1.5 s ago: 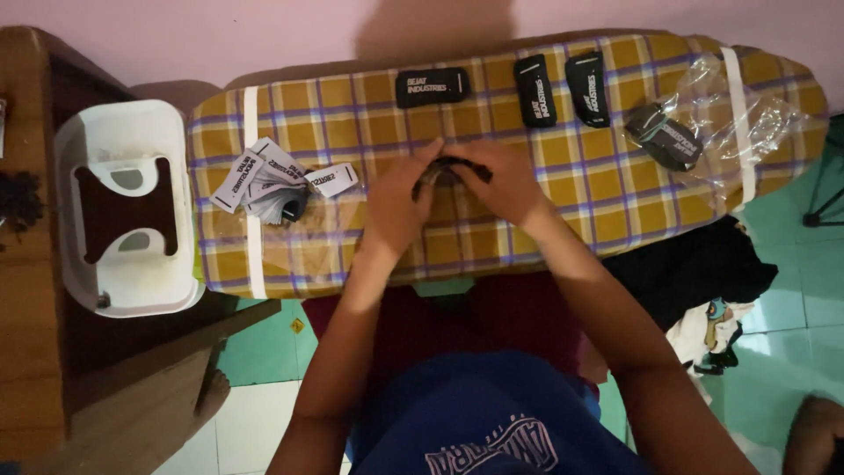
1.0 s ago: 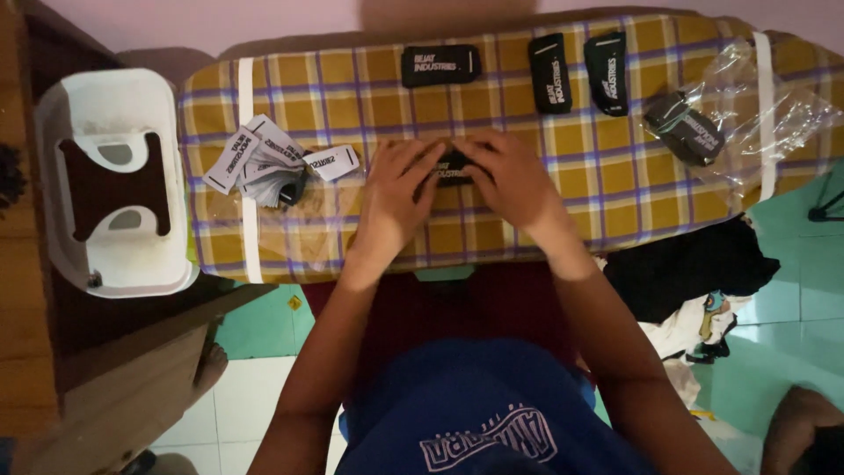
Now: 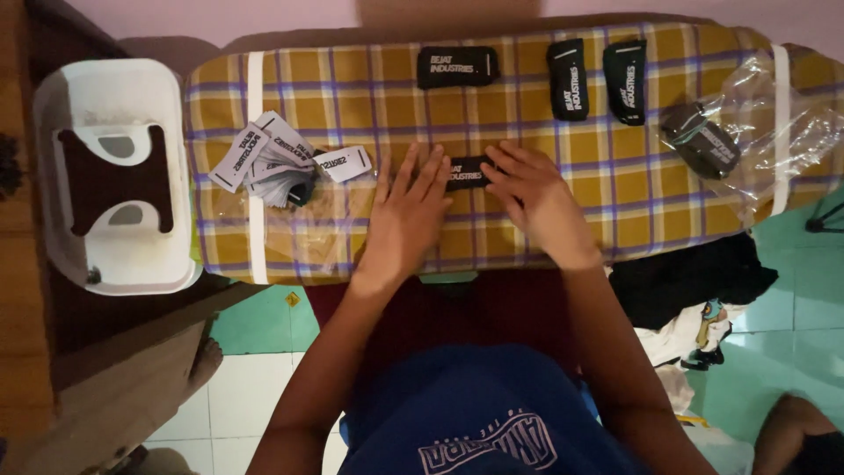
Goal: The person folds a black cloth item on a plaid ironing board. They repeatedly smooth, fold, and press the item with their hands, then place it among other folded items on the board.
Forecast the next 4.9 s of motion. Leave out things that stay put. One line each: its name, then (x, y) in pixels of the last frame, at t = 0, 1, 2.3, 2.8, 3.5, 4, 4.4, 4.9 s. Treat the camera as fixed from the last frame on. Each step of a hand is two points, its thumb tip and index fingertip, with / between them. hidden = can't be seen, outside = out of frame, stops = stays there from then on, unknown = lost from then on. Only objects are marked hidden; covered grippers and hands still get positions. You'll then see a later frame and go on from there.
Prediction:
left hand: (452, 193)/(448, 158) (453, 178)/(442, 172) (455, 198)/(444, 160) (457, 210)/(449, 160) (465, 224)/(450, 166) (459, 218)/(458, 169) (452, 204)/(446, 199) (365, 173)/(352, 149)
right hand: (486, 188)/(477, 173) (478, 177)/(489, 167) (451, 211)/(457, 155) (467, 200)/(479, 142) (462, 216)/(466, 159) (465, 205)/(468, 153) (468, 207)/(464, 167) (466, 217)/(466, 163)

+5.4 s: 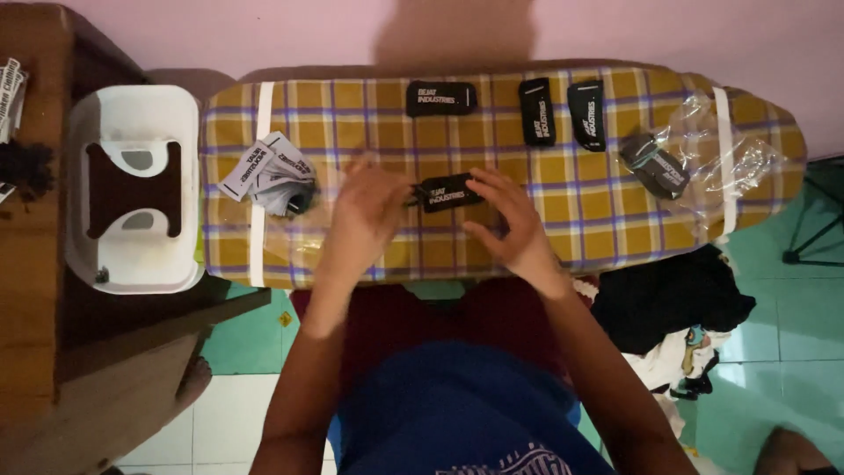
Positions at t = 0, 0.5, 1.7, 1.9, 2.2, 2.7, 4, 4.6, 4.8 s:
black cloth label with white back: (414, 195) (454, 189) (454, 181) (451, 185) (451, 187) (455, 192) (454, 200) (446, 190) (450, 191)
left hand: (412, 190)/(417, 187) (440, 200)/(450, 165) (447, 207)/(443, 186) (453, 213)/(442, 188) (442, 204)/(440, 192) (443, 211)/(445, 173) (445, 215)/(447, 188) (454, 229)/(446, 185) (454, 232)/(441, 183)
right hand: (463, 225)/(466, 181) (481, 183)/(485, 178) (436, 233)/(450, 174) (444, 235)/(454, 180) (462, 231)/(463, 192) (461, 224)/(463, 178) (464, 220)/(454, 187) (454, 233)/(447, 191) (462, 238)/(463, 190)

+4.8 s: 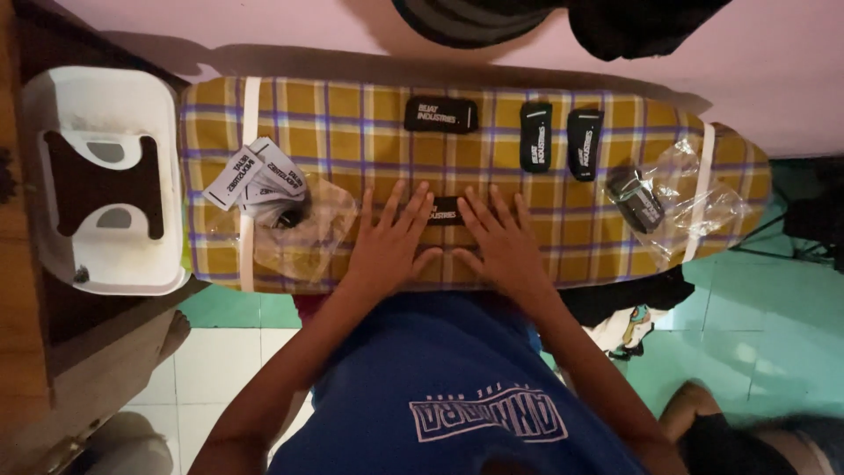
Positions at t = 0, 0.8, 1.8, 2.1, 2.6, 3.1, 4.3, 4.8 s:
small stack of black cloth labels: (444, 211) (436, 216) (453, 216) (454, 215) (454, 189) (455, 115) (451, 202) (449, 206)
black cloth label with white back: (444, 211) (436, 216) (453, 216) (454, 215) (454, 189) hidden hidden hidden
thick stack of black cloth labels: (440, 115) (440, 115) (440, 115) (440, 115) (440, 115) (456, 126) (453, 209) (450, 214)
left hand: (444, 249)/(434, 195) (386, 189)/(400, 186) (437, 231)/(448, 203) (437, 225)/(447, 199) (441, 201)/(446, 176) (440, 123)/(440, 113) (414, 206)/(394, 176) (426, 208)/(393, 158)
right hand: (451, 251)/(457, 200) (474, 197)/(459, 179) (457, 229)/(454, 198) (457, 229)/(454, 201) (457, 204)/(460, 184) (459, 126)/(454, 116) (499, 197)/(504, 162) (494, 208)/(498, 163)

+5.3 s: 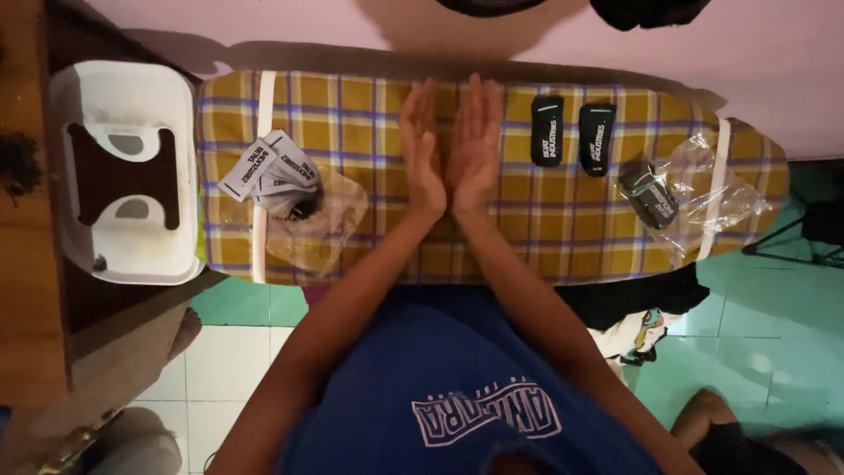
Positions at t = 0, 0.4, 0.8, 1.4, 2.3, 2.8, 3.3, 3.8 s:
left hand: (429, 131)/(418, 90) (421, 127)/(418, 89) (428, 125)/(429, 89) (420, 123)/(433, 92) (412, 118)/(443, 104) (422, 117)/(456, 114) (410, 129)/(443, 122) (444, 154)/(457, 115)
right hand: (491, 134)/(495, 87) (480, 135)/(477, 89) (490, 135)/(484, 88) (482, 126)/(473, 79) (505, 134)/(514, 80) (526, 145)/(524, 75) (487, 138)/(479, 89) (504, 145)/(502, 89)

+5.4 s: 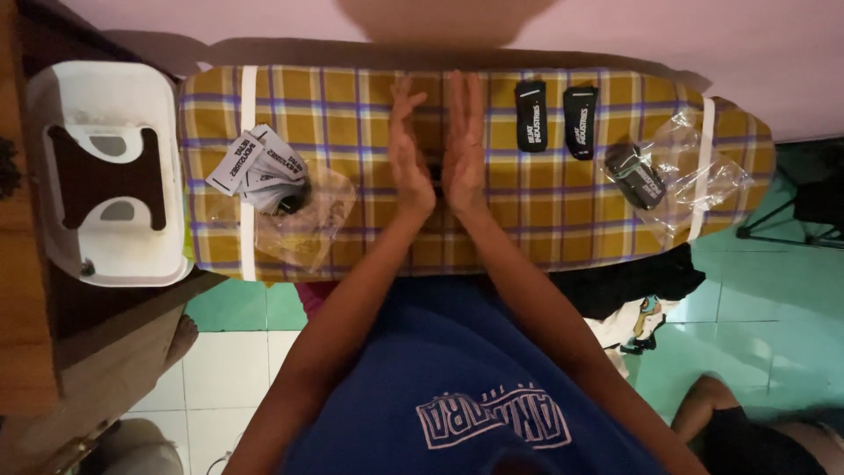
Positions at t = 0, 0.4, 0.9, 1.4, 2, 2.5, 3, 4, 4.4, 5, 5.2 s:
small stack of black cloth labels: (437, 177) (429, 174) (445, 174) (444, 183) (447, 146) (443, 125) (442, 139) (437, 120) (443, 124) stops
thick stack of black cloth labels: (437, 177) (429, 174) (445, 174) (444, 184) (447, 147) (443, 127) (442, 140) (437, 120) (443, 124) stops
black cloth label with white back: (235, 162) (235, 162) (235, 162) (235, 162) (235, 162) (235, 162) (235, 162) (235, 162) (235, 162) (245, 193) (247, 198)
left hand: (405, 138)/(425, 98) (401, 155)/(418, 123) (432, 185)/(439, 176) (437, 197)/(443, 187) (438, 154)/(445, 138) (431, 141)/(440, 107) (433, 157)/(437, 117) (424, 177)/(423, 119) (386, 202)/(397, 151) (259, 216)/(246, 186) (254, 215)/(242, 189)
right hand: (474, 136)/(476, 78) (474, 115)/(473, 65) (503, 118)/(477, 89) (451, 201)/(445, 172) (448, 157)/(449, 126) (449, 147)/(444, 121) (447, 158)/(440, 120) (435, 167)/(440, 116) (448, 179)/(451, 151) (457, 183)/(451, 181) (458, 183)/(449, 182)

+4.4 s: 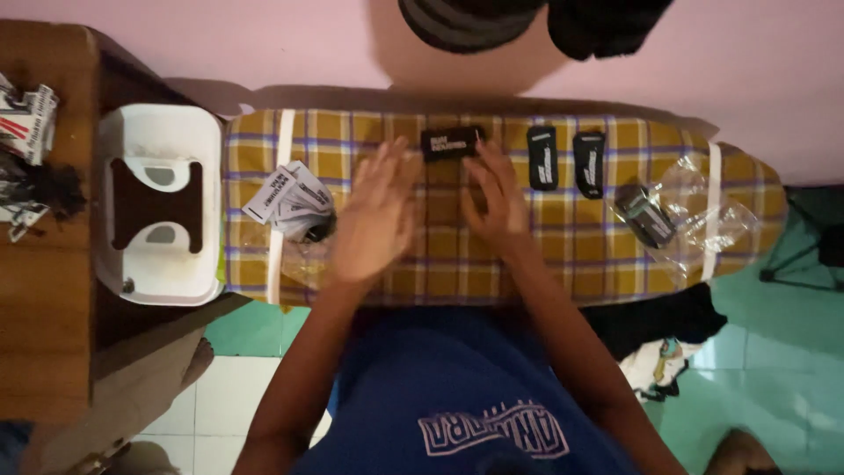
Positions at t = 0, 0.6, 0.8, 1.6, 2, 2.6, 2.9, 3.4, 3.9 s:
black cloth label with white back: (270, 195) (275, 193) (277, 198) (466, 227) (477, 224) (461, 225) (475, 222) (463, 211) (451, 217)
left hand: (403, 204)/(416, 155) (287, 213)/(278, 185) (282, 213)/(273, 189) (460, 234)/(456, 198) (452, 227)/(455, 216) (453, 231)/(451, 221) (456, 229)/(453, 218) (460, 236)/(445, 234) (462, 238)/(456, 220)
right hand: (462, 186)/(465, 159) (470, 192)/(465, 189) (471, 191)/(463, 190) (474, 226)/(477, 207) (496, 211)/(494, 201) (511, 200)/(500, 224) (537, 202)/(526, 223) (459, 244)/(450, 222) (477, 227)/(471, 223)

